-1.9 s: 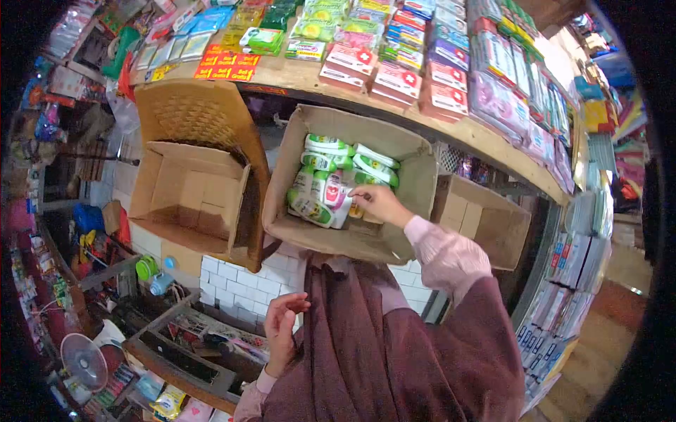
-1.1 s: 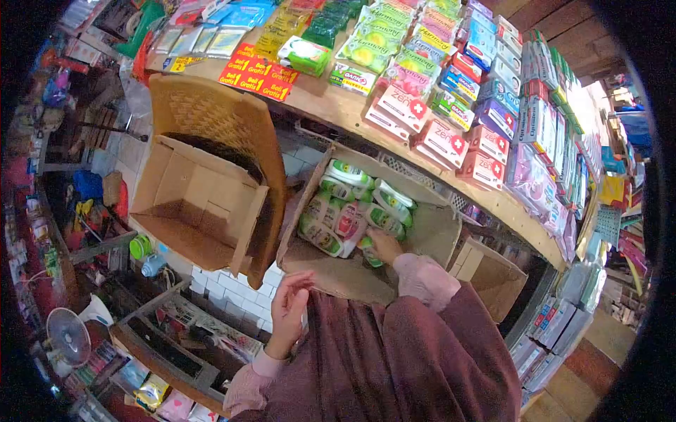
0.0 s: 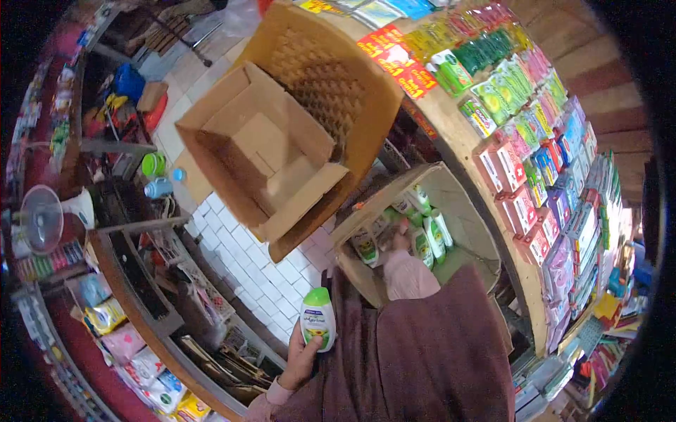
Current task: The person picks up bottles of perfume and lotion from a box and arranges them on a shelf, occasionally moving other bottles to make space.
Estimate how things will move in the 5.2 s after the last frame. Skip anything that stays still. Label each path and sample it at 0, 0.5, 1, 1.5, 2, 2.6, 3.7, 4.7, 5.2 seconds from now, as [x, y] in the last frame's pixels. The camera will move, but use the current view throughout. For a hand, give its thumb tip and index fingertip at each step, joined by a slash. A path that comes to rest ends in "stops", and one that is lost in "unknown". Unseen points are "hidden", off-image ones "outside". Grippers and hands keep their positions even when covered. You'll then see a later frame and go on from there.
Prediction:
white lotion bottle with green cap: [317, 320] [254, 421] outside outside outside hidden outside stops
white lotion bottle with pink cap: [387, 237] [289, 376] outside outside outside hidden hidden hidden hidden
left hand: [319, 336]/[314, 314] outside/[249, 408] outside outside outside unknown
right hand: [397, 224]/[404, 224] [282, 378]/[265, 366] outside outside outside unknown

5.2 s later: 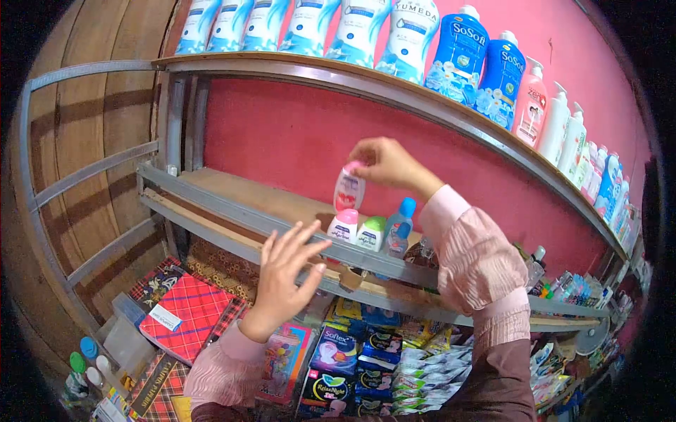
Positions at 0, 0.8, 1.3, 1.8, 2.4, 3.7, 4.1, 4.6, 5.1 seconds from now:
white lotion bottle with pink cap: [350, 191] [352, 211] [352, 212] [352, 212] [388, 219] hidden hidden hidden hidden
left hand: [321, 268]/[325, 243] [333, 278]/[336, 251] [334, 278]/[335, 252] [331, 278]/[336, 252] [383, 333]/[390, 329] unknown
right hand: [353, 171]/[352, 162] [352, 202]/[348, 202] [351, 210]/[343, 208] [353, 211]/[342, 205] [467, 280]/[460, 256] unknown

